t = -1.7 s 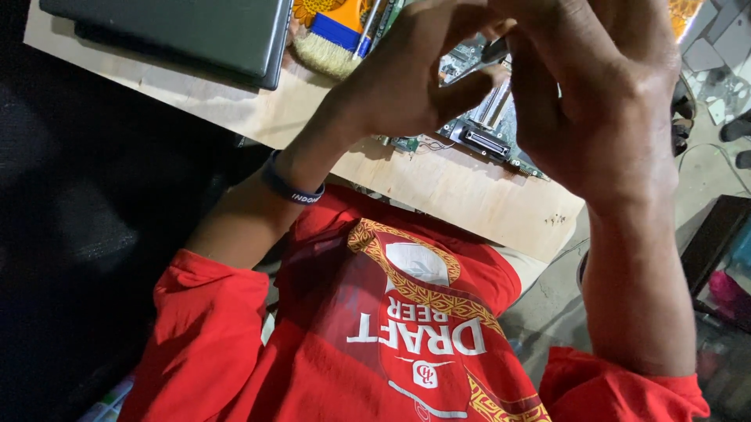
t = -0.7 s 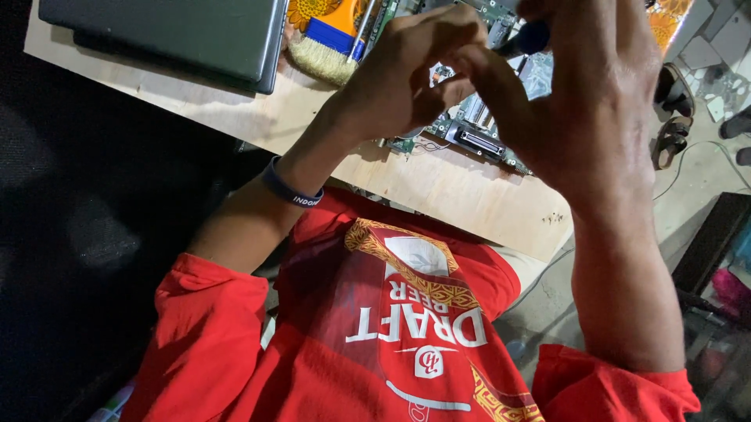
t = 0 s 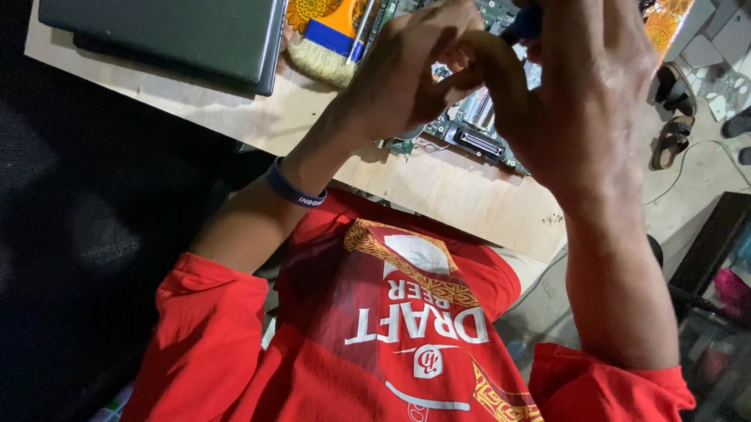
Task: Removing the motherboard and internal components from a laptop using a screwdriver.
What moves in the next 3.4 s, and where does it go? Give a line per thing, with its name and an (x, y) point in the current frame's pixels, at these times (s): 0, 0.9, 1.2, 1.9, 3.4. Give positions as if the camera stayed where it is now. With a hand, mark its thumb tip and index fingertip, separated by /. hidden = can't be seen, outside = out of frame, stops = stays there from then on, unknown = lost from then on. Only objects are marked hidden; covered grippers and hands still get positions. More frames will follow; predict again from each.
screwdriver with black and blue handle: (509, 36) (458, 52) (453, 50) (447, 53) hidden
left hand: (489, 71)/(477, 54) (389, 79)/(390, 79) (389, 83)/(392, 81) (388, 109)/(385, 69) (437, 63)/(459, 21)
right hand: (463, 30)/outside (481, 15)/outside (474, 13)/outside (467, 19)/outside (429, 39)/(441, 17)

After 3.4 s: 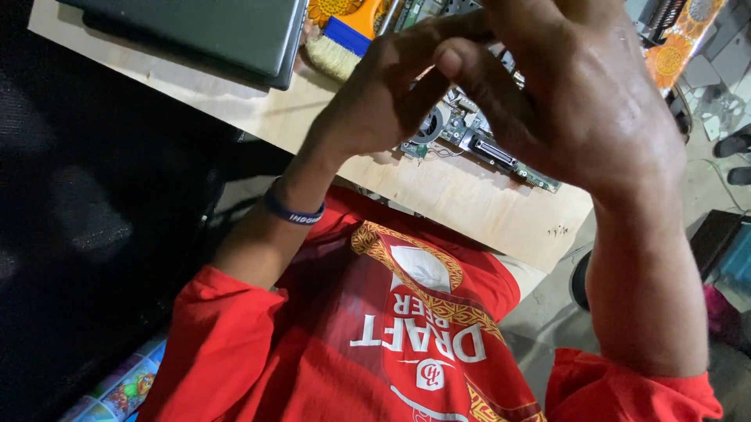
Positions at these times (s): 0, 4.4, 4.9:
left hand: (464, 68)/(489, 28) (433, 123)/(428, 58) (428, 128)/(423, 67)

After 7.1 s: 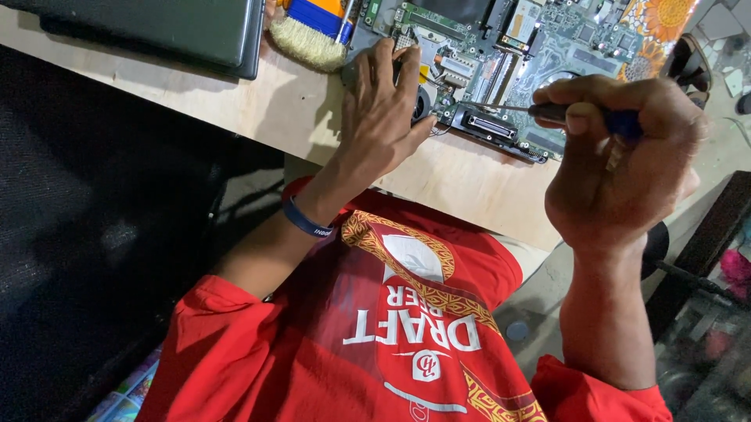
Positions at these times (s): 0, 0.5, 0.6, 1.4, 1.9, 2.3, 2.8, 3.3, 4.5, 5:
screwdriver with black and blue handle: (542, 111) (539, 113) (539, 112) (533, 99) (524, 94) (519, 83) (530, 89) (550, 89) (502, 91) (512, 86)
left hand: (428, 115)/(415, 48) (428, 114)/(414, 47) (428, 114)/(415, 47) (430, 116)/(415, 49) (509, 113)/(535, 65) (527, 97)/(509, 81) (534, 101)/(552, 75) (537, 107)/(516, 93) (518, 100)/(543, 60) (525, 103)/(550, 55)
right hand: (592, 99)/(621, 104) (585, 103)/(616, 108) (582, 103)/(618, 106) (581, 95)/(569, 49) (543, 84)/(530, 6) (504, 71)/(577, 55) (564, 83)/(540, 54) (515, 77)/(598, 88) (544, 97)/(505, 71) (547, 75)/(534, 58)

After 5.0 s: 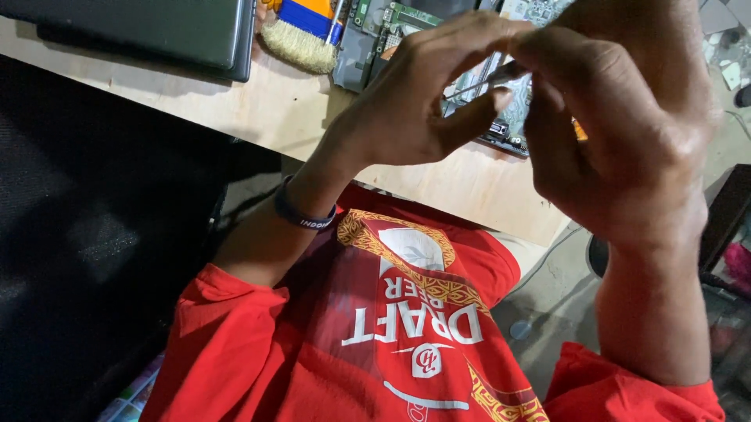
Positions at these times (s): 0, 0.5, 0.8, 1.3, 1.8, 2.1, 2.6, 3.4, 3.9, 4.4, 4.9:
screwdriver with black and blue handle: (500, 76) (498, 67) (538, 38) (499, 58) (529, 44) (510, 36) (533, 40) (649, 174) (548, 138) (547, 241) (435, 179)
left hand: (514, 93)/(536, 43) (528, 90)/(518, 33) (506, 76)/(516, 36) (501, 73)/(524, 32) (515, 81)/(532, 45) (483, 66)/(499, 44) (509, 66)/(516, 44) (422, 79)/(458, 49) (442, 90)/(451, 51) (438, 77)/(461, 41) (455, 59)/(467, 20)
right hand: (535, 64)/(520, 46) (529, 43)/(517, 8) (518, 78)/(490, 56) (519, 42)/(502, 10) (524, 48)/(540, 3) (502, 46)/outside (524, 69)/outside (687, 90)/(697, 62) (522, 134)/(559, 117) (542, 126)/(585, 110) (413, 101)/(412, 107)

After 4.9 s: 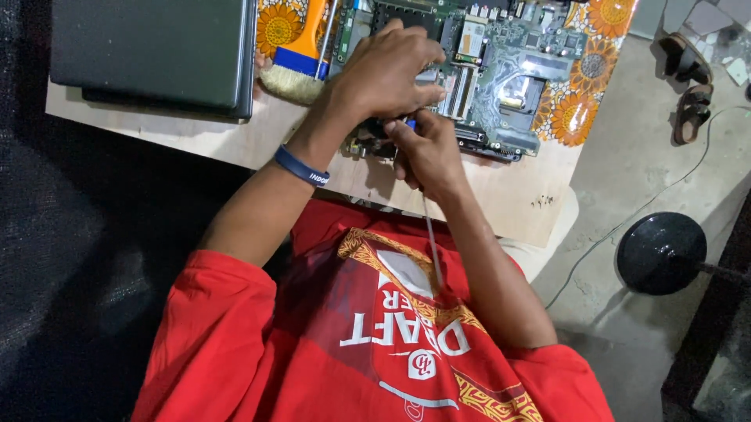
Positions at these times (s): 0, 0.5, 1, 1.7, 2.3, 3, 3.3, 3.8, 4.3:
screwdriver with black and blue handle: (422, 193) (413, 190) (413, 188) (429, 169) (515, 154) (555, 252) (553, 250) stops
laptop cooling fan and heatsink assembly: hidden (384, 107) (384, 108) (390, 76) outside outside outside outside outside
left hand: (431, 86)/(437, 52) (354, 79)/(356, 91) (363, 70)/(365, 76) (365, 52)/(373, 63) outside outside outside outside outside
right hand: (394, 126)/(395, 131) (393, 126)/(395, 133) (396, 123)/(399, 130) (409, 93)/(412, 102) (496, 141)/(488, 131) (546, 190)/(540, 183) (545, 184)/(538, 178) (539, 178)/(539, 173) (536, 177)/(538, 171)

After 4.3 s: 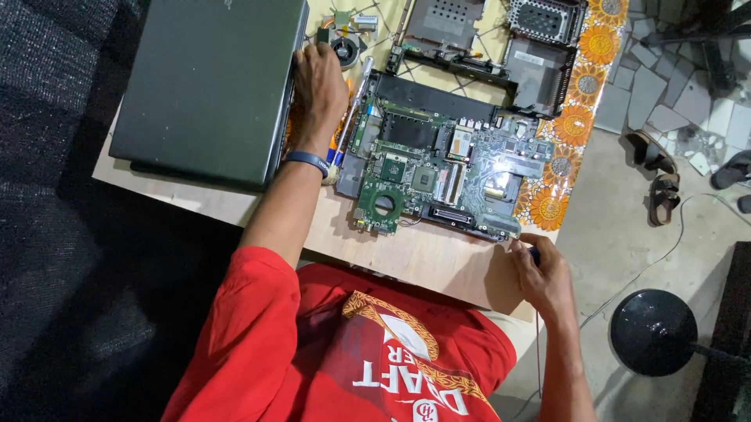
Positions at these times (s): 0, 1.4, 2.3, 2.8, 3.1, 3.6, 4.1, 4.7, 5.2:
screwdriver with black and blue handle: (536, 309) (537, 300) (527, 290) (562, 285) (592, 284) (580, 269) (592, 223) (525, 161) (518, 164)
left hand: (335, 66)/(329, 55) (315, 73)/(333, 43) (362, 216)/(358, 198) (353, 229)/(356, 207) (356, 231)/(354, 213) (355, 230)/(356, 216) (362, 227)/(355, 204) stops
right hand: (517, 245)/(519, 240) (520, 238)/(520, 237) (517, 228)/(519, 221) (573, 241)/(587, 218) (635, 254)/(612, 238) (646, 265)/(608, 253) (627, 240)/(618, 210) (547, 146)/(576, 137) (533, 154)/(566, 143)

